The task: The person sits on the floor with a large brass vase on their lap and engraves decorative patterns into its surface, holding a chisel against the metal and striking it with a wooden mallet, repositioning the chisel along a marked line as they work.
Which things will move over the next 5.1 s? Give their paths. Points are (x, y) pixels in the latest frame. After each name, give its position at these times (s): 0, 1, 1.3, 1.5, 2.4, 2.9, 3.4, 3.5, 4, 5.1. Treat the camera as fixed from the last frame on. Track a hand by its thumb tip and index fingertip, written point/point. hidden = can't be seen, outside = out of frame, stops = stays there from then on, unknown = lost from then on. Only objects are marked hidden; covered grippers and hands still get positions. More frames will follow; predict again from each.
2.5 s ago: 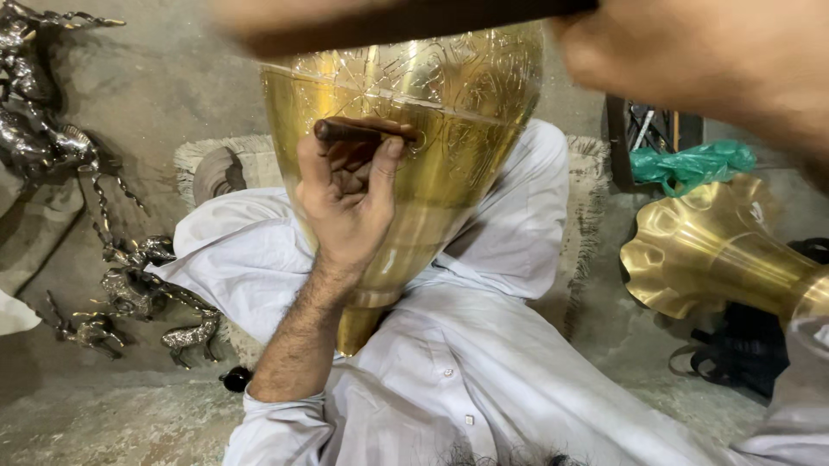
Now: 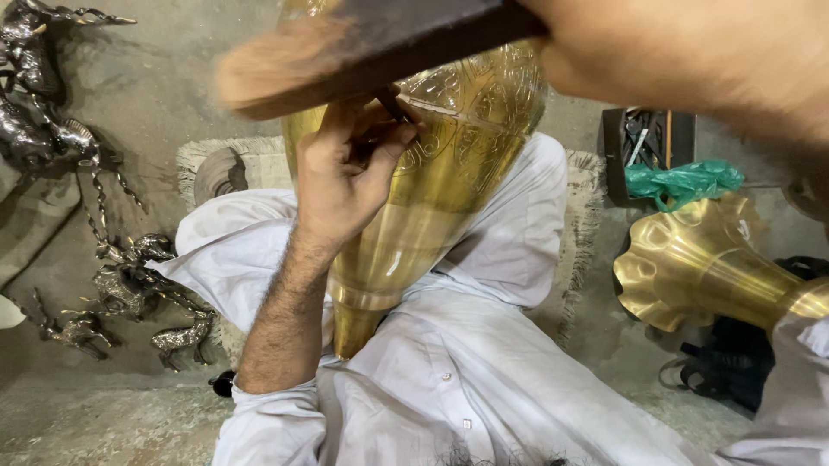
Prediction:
dark metal chisel: (392, 106) (359, 131) (350, 138) (351, 116) (356, 87) (349, 103) (353, 113) (369, 122) (361, 125) (362, 121)
wooden bar mallet: (402, 45) (304, 170) (468, 34) (483, 37) (542, 50) (406, 59) (255, 69) (319, 92) (259, 121) (305, 92)
left hand: (397, 129)/(386, 85) (393, 173)/(371, 156) (376, 148)/(342, 122) (379, 135)/(348, 94) (382, 106)/(354, 71) (383, 116)/(354, 93) (382, 118)/(357, 105) (387, 125)/(362, 107) (389, 129)/(359, 115) (398, 100)/(368, 85)
right hand: (541, 40)/(539, 19) (516, 98)/(493, 77) (591, 37)/(585, 33) unknown

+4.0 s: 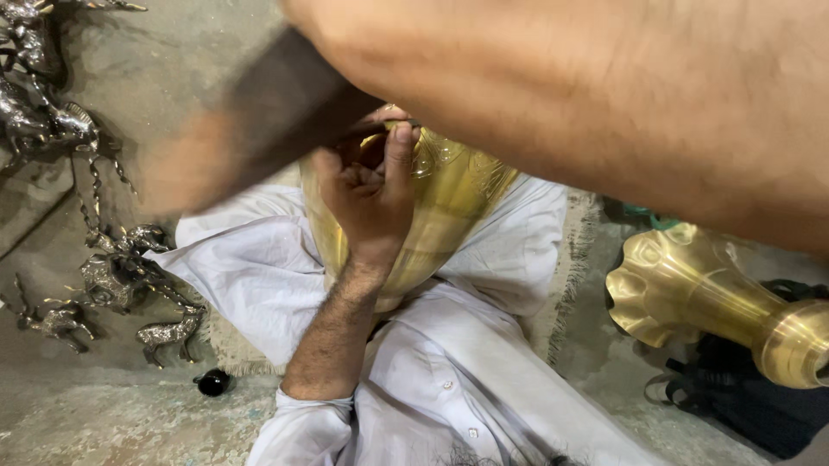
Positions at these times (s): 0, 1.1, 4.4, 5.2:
dark metal chisel: (373, 127) (377, 123) (403, 82) (427, 86)
wooden bar mallet: (272, 116) (320, 91) (609, 24) (571, 76)
left hand: (401, 133)/(371, 117) (414, 105)/(386, 88) (418, 100)/(412, 51) (438, 112)/(426, 67)
right hand: (480, 84)/(486, 76) (496, 52)/(512, 52) (625, 61)/(641, 47) (590, 125)/(612, 97)

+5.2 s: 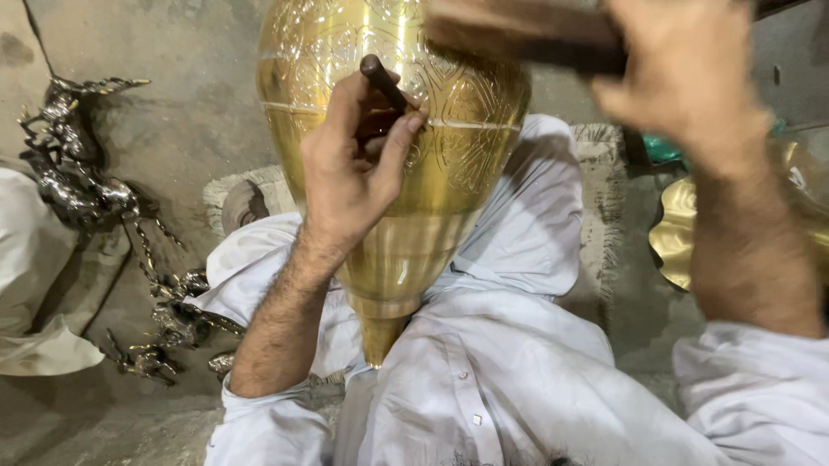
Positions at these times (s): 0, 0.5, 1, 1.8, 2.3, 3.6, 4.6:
dark metal chisel: (391, 91) (397, 82) (429, 84) (478, 97) (489, 131) (501, 130) (491, 103)
wooden bar mallet: (551, 35) hidden hidden (675, 54) (692, 122) (542, 164) (686, 90)
left hand: (410, 113)/(384, 73) (410, 116)/(387, 73) (429, 117)/(423, 58) (454, 132)/(489, 80) (446, 148)/(492, 120) (445, 142)/(491, 124) (459, 134)/(499, 90)

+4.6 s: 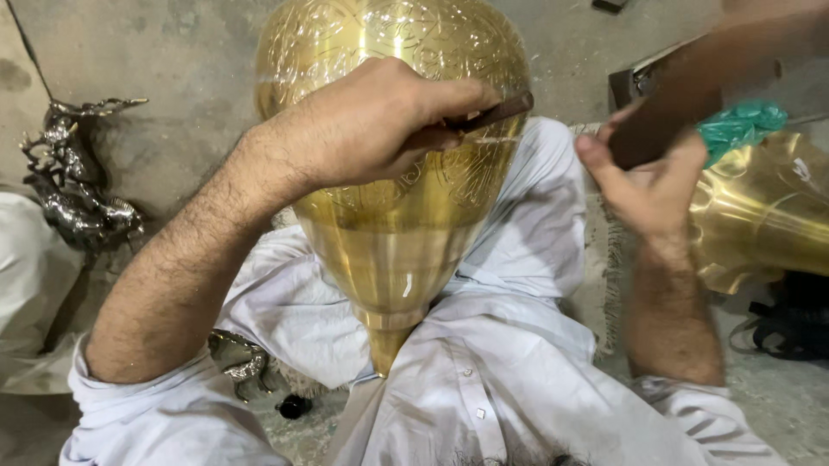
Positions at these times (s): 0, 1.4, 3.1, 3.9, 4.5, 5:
dark metal chisel: (490, 116) (376, 127) (399, 117) (462, 120) (494, 164) (407, 111)
wooden bar mallet: (686, 91) (467, 31) (458, 30) (695, 53) (594, 167) (536, 137)
left hand: (459, 148)/(497, 104) (397, 148)/(371, 118) (401, 150)/(383, 102) (445, 152)/(471, 103) (444, 168)/(506, 152) (416, 145)/(404, 86)
right hand: (591, 134)/(615, 125) (591, 30)/(601, 3) (561, 50)/(577, 9) (587, 110)/(614, 84) (551, 173)/(583, 163) (525, 187)/(555, 153)

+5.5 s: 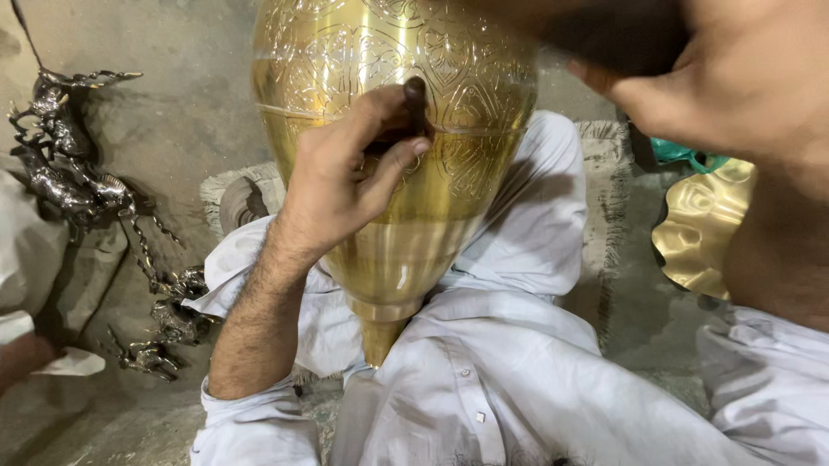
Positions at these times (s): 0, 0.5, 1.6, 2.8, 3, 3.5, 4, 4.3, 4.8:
dark metal chisel: (416, 109) (419, 74) (351, 134) (385, 135) (392, 127) (407, 111) (394, 62) (445, 87) (481, 120)
wooden bar mallet: (596, 28) (590, 79) (246, 80) (322, 124) (287, 122) (415, 80) (498, 53) (535, 41) (711, 71)
left hand: (421, 140)/(411, 99) (417, 121)/(414, 63) (382, 140)/(355, 127) (392, 144)/(378, 129) (393, 150)/(383, 137) (398, 125)/(382, 99) (412, 101)/(402, 42) (431, 124)/(455, 58) (433, 142)/(491, 107)
right hand: (594, 78)/(624, 40) (570, 128)/(603, 112) (455, 24)/(442, 13) (433, 24)/(436, 13) (438, 36)/(415, 31) unknown

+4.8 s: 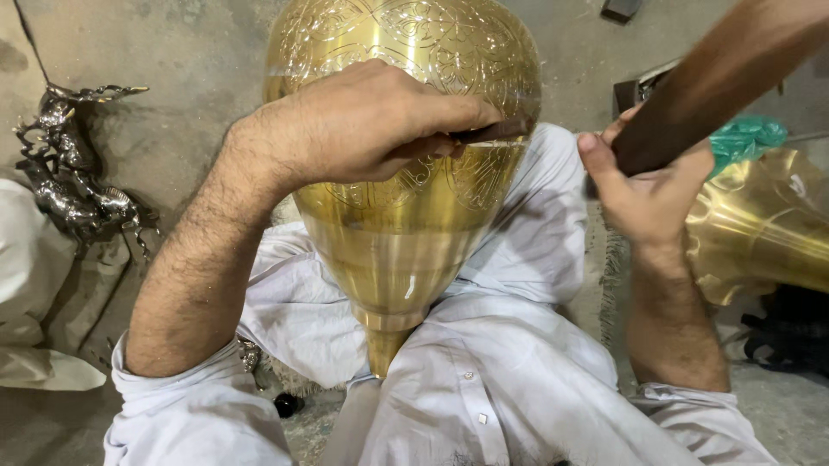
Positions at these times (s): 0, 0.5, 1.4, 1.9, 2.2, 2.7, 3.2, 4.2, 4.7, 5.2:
dark metal chisel: (487, 132) (490, 126) (500, 193) (497, 196) (496, 164) (464, 117) (470, 126) (416, 109) (380, 134) (312, 111)
wooden bar mallet: (706, 84) (554, 141) (642, 233) (563, 217) (662, 191) (658, 84) (536, 129) (664, 19) (583, 15) (671, 19)
left hand: (440, 154)/(497, 120) (465, 159)/(498, 124) (464, 205)/(505, 196) (470, 191)/(500, 192) (442, 173)/(502, 156) (448, 150)/(472, 100) (444, 161)/(469, 118) (421, 145)/(413, 94) (400, 157)/(374, 122) (345, 130)/(320, 99)
right hand: (587, 144)/(617, 128) (563, 174)/(577, 153) (556, 193)/(592, 188) (547, 200)/(580, 192) (566, 185)/(593, 180) (592, 129)/(621, 106) (553, 162)/(564, 141) (609, 68)/(624, 25) (552, 53)/(556, 26) (578, 55)/(603, 26)

